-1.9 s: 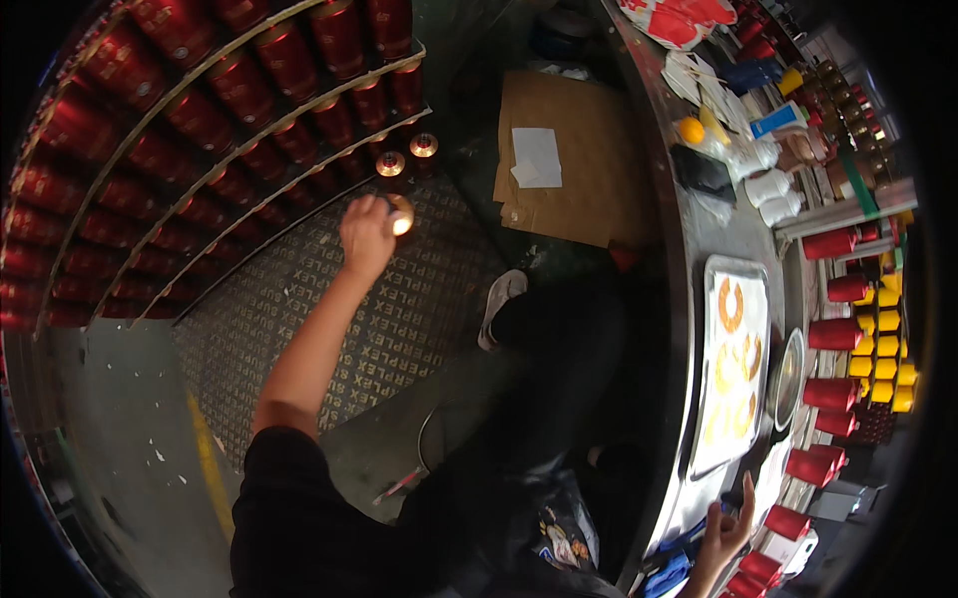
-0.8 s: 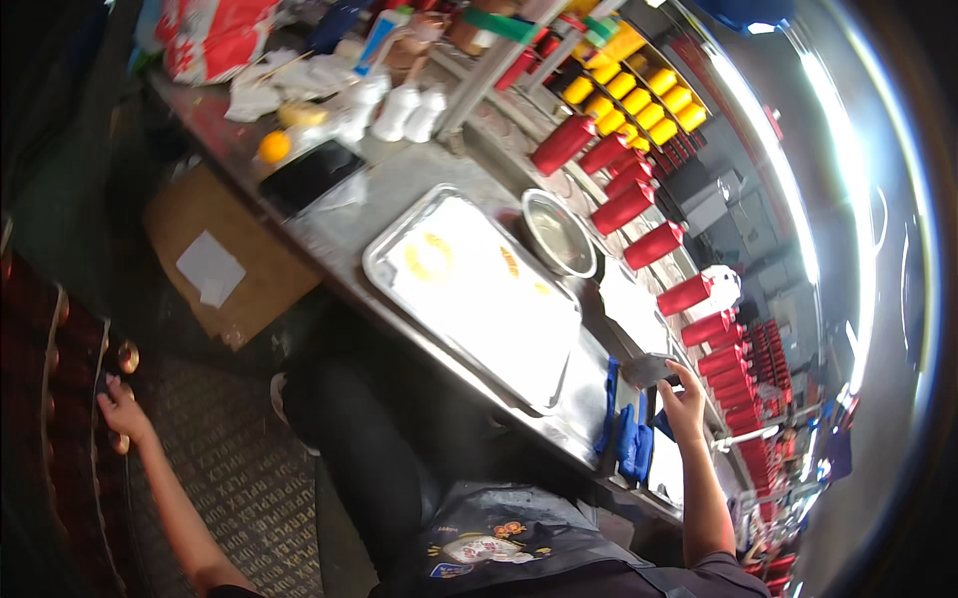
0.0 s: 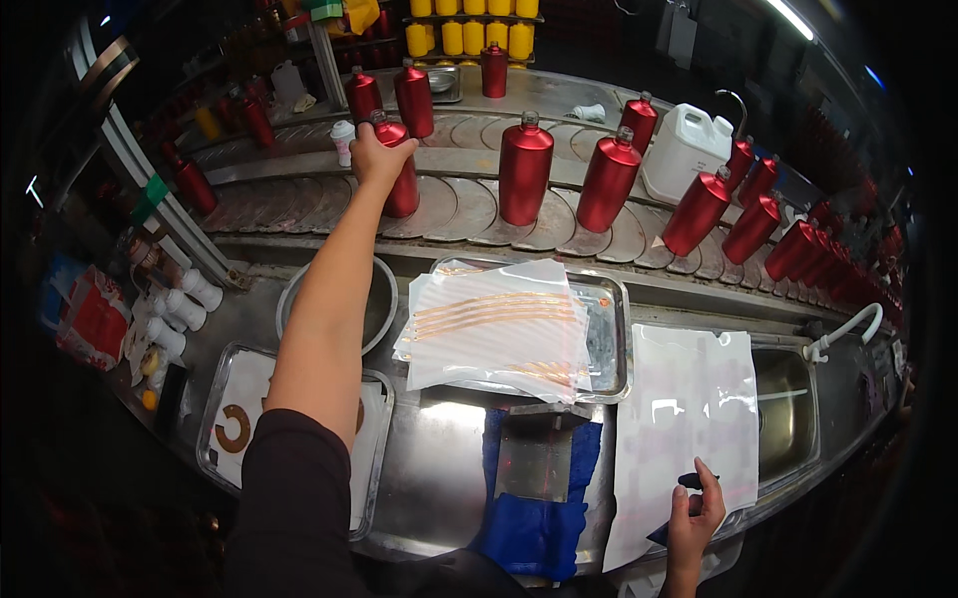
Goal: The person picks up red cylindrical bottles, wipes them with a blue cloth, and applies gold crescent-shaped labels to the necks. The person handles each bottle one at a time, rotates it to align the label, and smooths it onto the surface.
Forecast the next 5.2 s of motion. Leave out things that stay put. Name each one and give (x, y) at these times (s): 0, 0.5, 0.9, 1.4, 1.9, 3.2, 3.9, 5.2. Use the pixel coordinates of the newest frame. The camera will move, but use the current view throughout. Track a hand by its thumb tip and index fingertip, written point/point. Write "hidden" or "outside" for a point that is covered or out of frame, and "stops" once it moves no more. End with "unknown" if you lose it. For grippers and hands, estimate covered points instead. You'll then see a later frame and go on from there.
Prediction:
red bottle: (394, 169) (335, 320) (409, 459) (500, 438) (444, 475) (453, 485) stops
small dark blue squeegee: (674, 526) (634, 517) (626, 520) (616, 524) (606, 528) hidden hidden hidden
left hand: (416, 144)/(373, 131) (257, 261)/(299, 261) (435, 445)/(376, 411) (518, 512)/(458, 473) (481, 511)/(434, 449) (218, 549)/(203, 543) (253, 487)/(250, 489) (253, 471)/(242, 473)
right hand: (678, 492)/(697, 461) (618, 496)/(630, 461) (494, 525)/(504, 468) (484, 485)/(503, 418) (581, 492)/(585, 457) (678, 476)/(681, 466) (547, 433)/(553, 425) (522, 405)/(527, 400)

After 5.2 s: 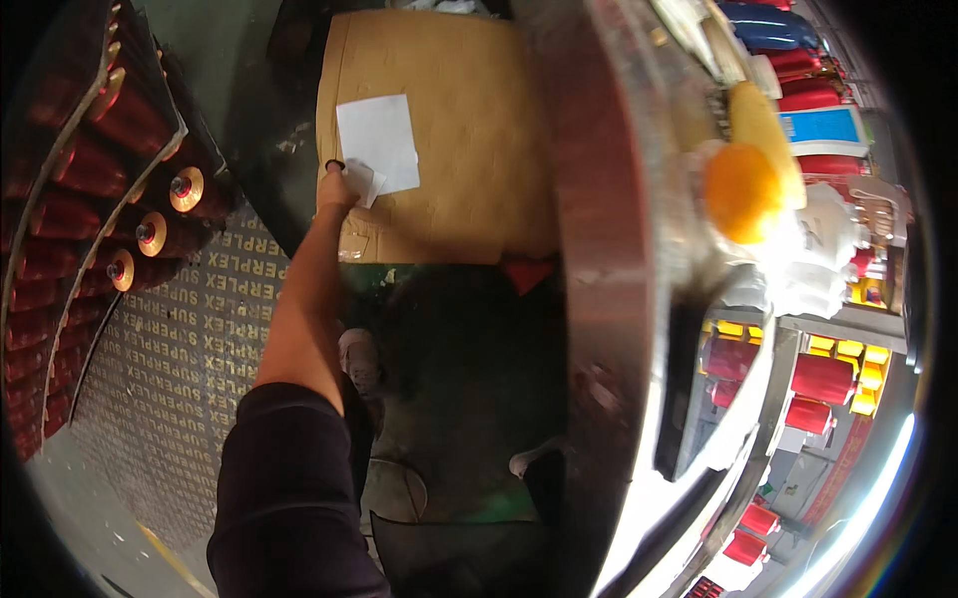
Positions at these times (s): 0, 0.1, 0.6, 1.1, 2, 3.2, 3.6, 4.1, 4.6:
small white paper piece: (362, 182) (362, 184) (359, 188) (367, 185) (312, 133) hidden hidden hidden hidden
left hand: (351, 187)/(337, 166) (339, 180)/(324, 154) (340, 195)/(329, 177) (368, 191)/(347, 176) (327, 151)/(295, 133) outside (521, 430)/(508, 366) (631, 582)/(626, 567) outside/(638, 589)
right hand: (618, 574)/(621, 573) (618, 576)/(621, 575) (615, 582)/(618, 580) (626, 572)/(628, 571) (617, 585)/(620, 585) outside outside outside outside

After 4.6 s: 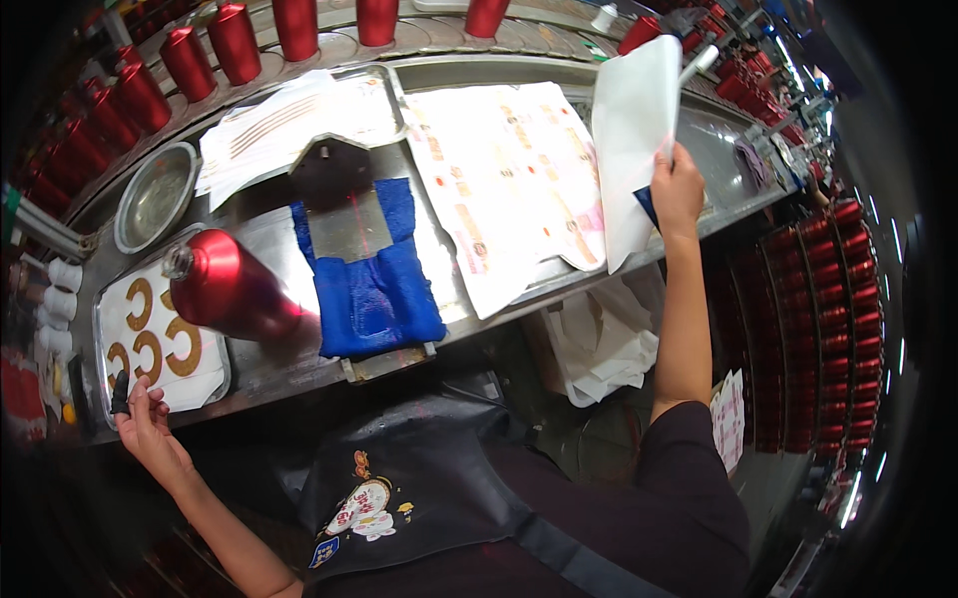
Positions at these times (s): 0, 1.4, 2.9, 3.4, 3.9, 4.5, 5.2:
gold crescent label: (139, 303) (139, 303) (139, 303) (139, 303) (139, 303) (112, 311) (153, 380)
small dark blue squeegee: (648, 205) hidden hidden hidden hidden hidden (290, 438)
left hand: (135, 386)/(137, 385) (280, 315)/(207, 254) (318, 290)/(245, 234) (128, 364)/(120, 370) (140, 322)/(109, 330) (108, 325)/(91, 323) (148, 376)/(124, 361)
right hand: (661, 155)/(665, 151) (299, 307)/(272, 216) (338, 291)/(315, 238) (384, 256)/(375, 207) (400, 243)/(393, 194) (399, 241)/(388, 195) (224, 399)/(218, 386)

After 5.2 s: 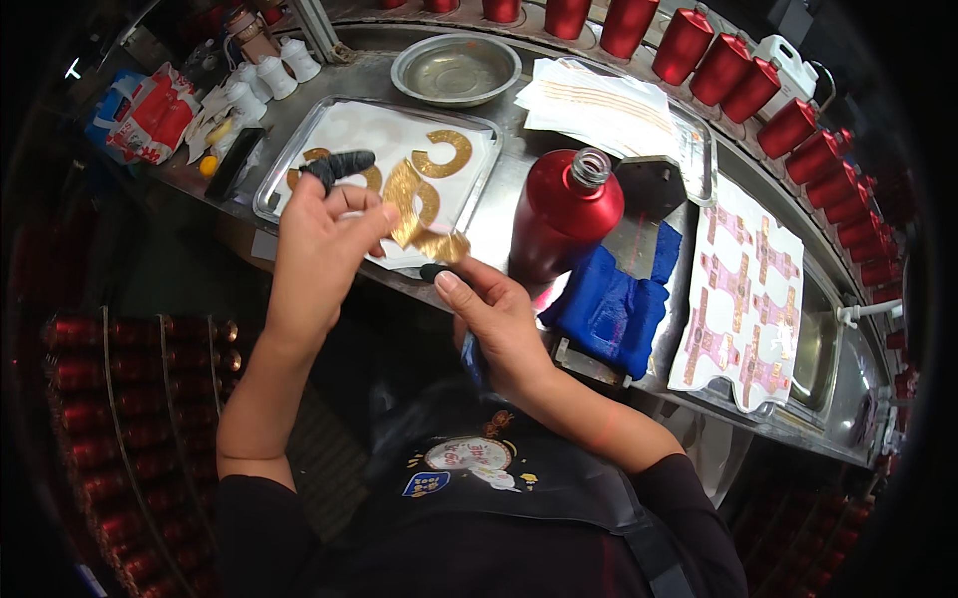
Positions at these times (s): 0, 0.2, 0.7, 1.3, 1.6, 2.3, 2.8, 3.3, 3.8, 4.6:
gold crescent label: (418, 221) (477, 275) (595, 221) (589, 226) stops
small dark blue squeegee: (473, 359) (519, 379) hidden hidden hidden hidden hidden hidden hidden hidden
left hand: (392, 208)/(364, 175) (439, 268)/(413, 206) (551, 223)/(517, 180) (571, 222)/(531, 159) (563, 212)/(540, 160) (559, 207)/(543, 165) (571, 211)/(542, 164) (582, 221)/(537, 169) (572, 203)/(537, 181) (547, 185)/(540, 163)
right hand: (447, 285)/(437, 266) (502, 305)/(493, 277) (662, 237)/(632, 209) (601, 221)/(596, 168) (610, 200)/(600, 149) (607, 212)/(595, 161) (601, 213)/(588, 159) (595, 220)/(585, 159) (597, 220)/(590, 158) (599, 218)/(594, 160)

